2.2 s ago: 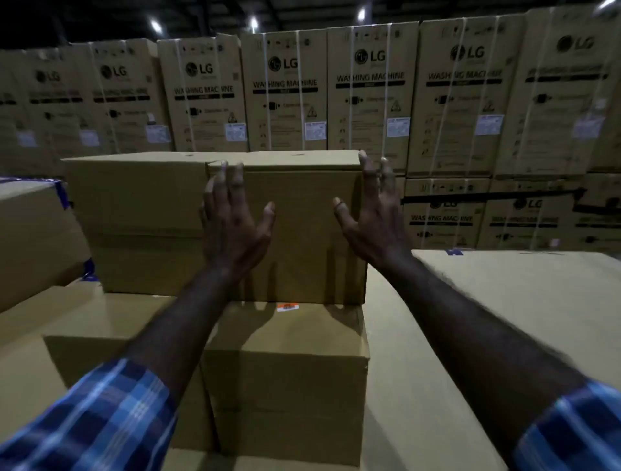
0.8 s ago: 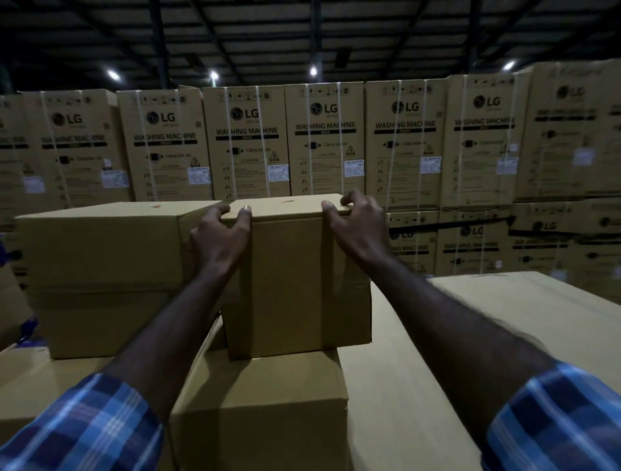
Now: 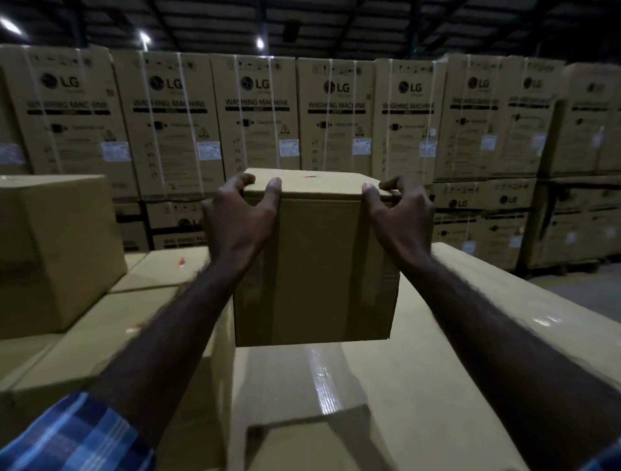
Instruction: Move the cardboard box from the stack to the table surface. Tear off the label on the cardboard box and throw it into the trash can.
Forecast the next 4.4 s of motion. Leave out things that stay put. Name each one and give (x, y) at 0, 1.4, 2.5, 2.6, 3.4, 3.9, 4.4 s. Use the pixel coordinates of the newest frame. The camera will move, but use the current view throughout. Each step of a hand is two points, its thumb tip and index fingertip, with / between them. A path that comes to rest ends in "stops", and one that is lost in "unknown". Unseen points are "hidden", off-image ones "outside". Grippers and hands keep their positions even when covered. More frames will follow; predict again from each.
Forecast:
plain cardboard box: (314, 260) (382, 369) stops
orange and white label: (310, 176) (387, 306) (364, 311) stops
left hand: (276, 174)/(248, 168) (364, 365)/(339, 347) (368, 328)/(343, 305) stops
right hand: (369, 181)/(380, 184) (440, 346)/(442, 342) (371, 303)/(358, 296) (372, 304)/(358, 299) stops

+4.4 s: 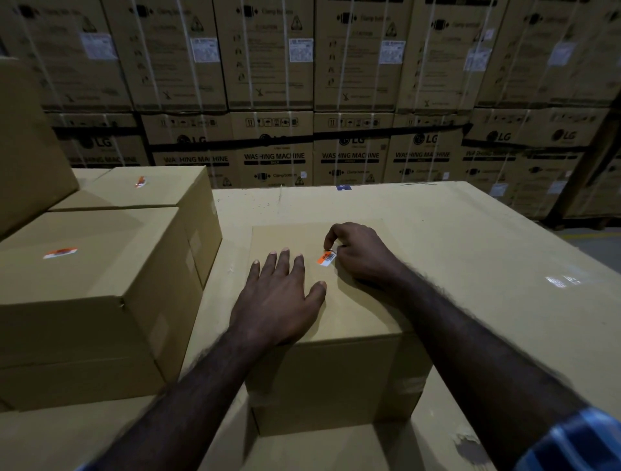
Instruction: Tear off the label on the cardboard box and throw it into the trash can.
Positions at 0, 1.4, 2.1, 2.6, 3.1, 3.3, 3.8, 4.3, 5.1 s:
orange and white label: (326, 258) (326, 259) (326, 258) (326, 258) (339, 234) (335, 254) (340, 271) (345, 269) (331, 279)
right hand: (338, 251)/(324, 247) (343, 249)/(327, 244) (340, 250)/(330, 250) (327, 244)/(326, 246) (347, 218)/(340, 226) (341, 233)/(336, 244) (345, 242)/(343, 252) (347, 243)/(345, 252) (328, 253)/(330, 263)

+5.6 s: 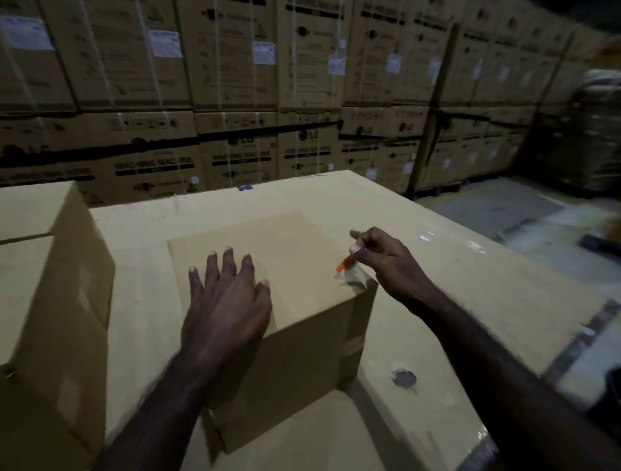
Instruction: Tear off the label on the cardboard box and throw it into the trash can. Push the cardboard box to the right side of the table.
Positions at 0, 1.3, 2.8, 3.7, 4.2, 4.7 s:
orange and white label: (346, 263) outside hidden hidden hidden hidden
left hand: (264, 276)/(246, 247) outside outside outside outside outside/(603, 231)
right hand: (348, 249)/(351, 254) outside outside outside outside outside/(606, 247)

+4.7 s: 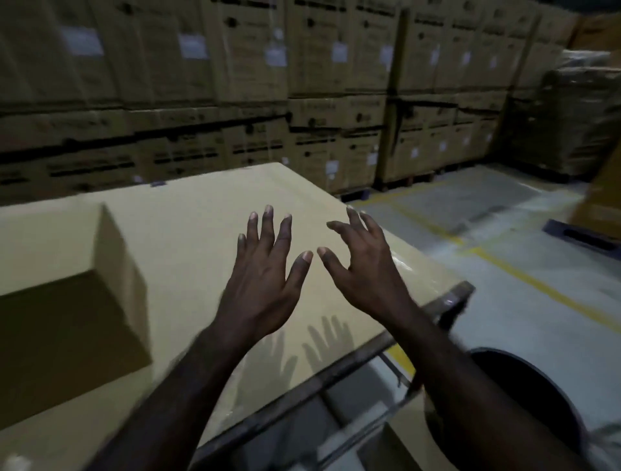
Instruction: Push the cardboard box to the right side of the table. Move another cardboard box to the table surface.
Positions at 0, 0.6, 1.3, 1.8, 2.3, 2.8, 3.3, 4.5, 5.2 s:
plain cardboard box: (53, 306) (53, 306) (34, 304) (134, 241) (295, 191) (316, 175) (320, 163) (147, 176) (147, 176)
left hand: (307, 252)/(287, 209) outside outside (91, 216)/(79, 194) (280, 175)/(260, 166) (305, 163)/(285, 161) (310, 159)/(291, 154) (221, 144)/(197, 129) outside
right hand: (321, 249)/(328, 226) outside/(23, 235) (25, 255)/(77, 238) (165, 203)/(191, 196) (317, 164)/(327, 162) (333, 158)/(337, 155) (335, 153)/(335, 149) (235, 140)/(240, 133) outside

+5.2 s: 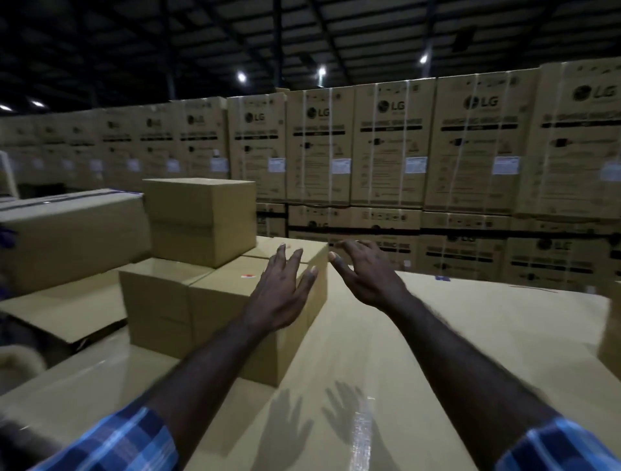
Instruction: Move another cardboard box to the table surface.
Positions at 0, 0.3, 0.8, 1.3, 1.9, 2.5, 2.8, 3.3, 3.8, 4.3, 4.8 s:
plain cardboard box: (201, 219) (201, 219) (201, 219) (201, 219) (191, 223) (204, 196) (228, 192) (327, 217) (433, 311) (448, 358) (476, 364)
orange and white label: hidden hidden (209, 180) (209, 180) (202, 179) (209, 151) (233, 142) (339, 154) (448, 243) (456, 288) (483, 311)
left hand: (315, 269)/(301, 245) (244, 247)/(232, 228) (189, 191)/(177, 178) (166, 175)/(160, 167) (159, 177)/(155, 177) (171, 160)/(164, 156) (196, 153)/(187, 147) (296, 160)/(284, 154) (407, 248)/(387, 240) (423, 296)/(407, 286) (451, 337)/(436, 324)
right hand: (332, 254)/(336, 243) (265, 241)/(272, 231) (208, 198)/(215, 185) (192, 187)/(205, 177) (194, 185)/(208, 179) (202, 155)/(219, 151) (232, 146)/(247, 140) (349, 153)/(369, 148) (478, 250)/(496, 244) (502, 311)/(515, 304) (540, 353)/(543, 350)

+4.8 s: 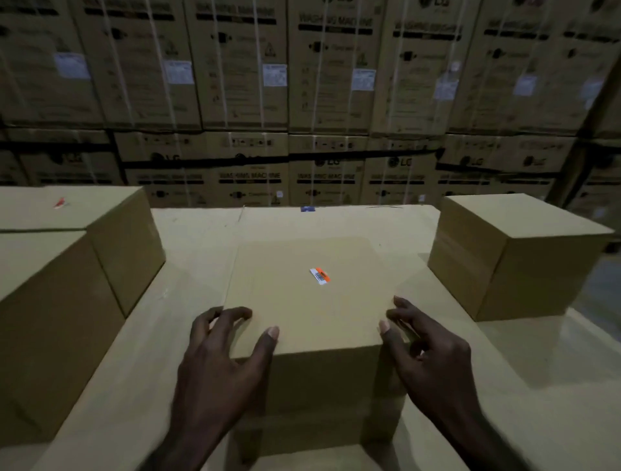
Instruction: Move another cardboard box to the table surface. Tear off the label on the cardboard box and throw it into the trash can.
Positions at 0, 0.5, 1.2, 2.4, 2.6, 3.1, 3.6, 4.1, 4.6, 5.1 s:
orange and white label: (320, 276) (321, 276) (317, 278) (334, 281) (334, 294) (331, 295) (334, 299) (397, 276) (599, 375) outside
left hand: (275, 331)/(257, 311) (294, 295)/(271, 270) (295, 288)/(279, 260) (295, 288)/(278, 260) (295, 288)/(278, 260) (295, 288)/(278, 260) (295, 287)/(278, 260) (332, 286)/(317, 252) (525, 372)/(496, 296) outside
right hand: (382, 326)/(387, 312) (336, 281)/(328, 261) (315, 269)/(307, 267) (332, 259)/(329, 270) (330, 269)/(329, 282) (326, 269)/(325, 281) (332, 271)/(329, 283) (395, 247)/(395, 261) (565, 351)/(584, 362) outside

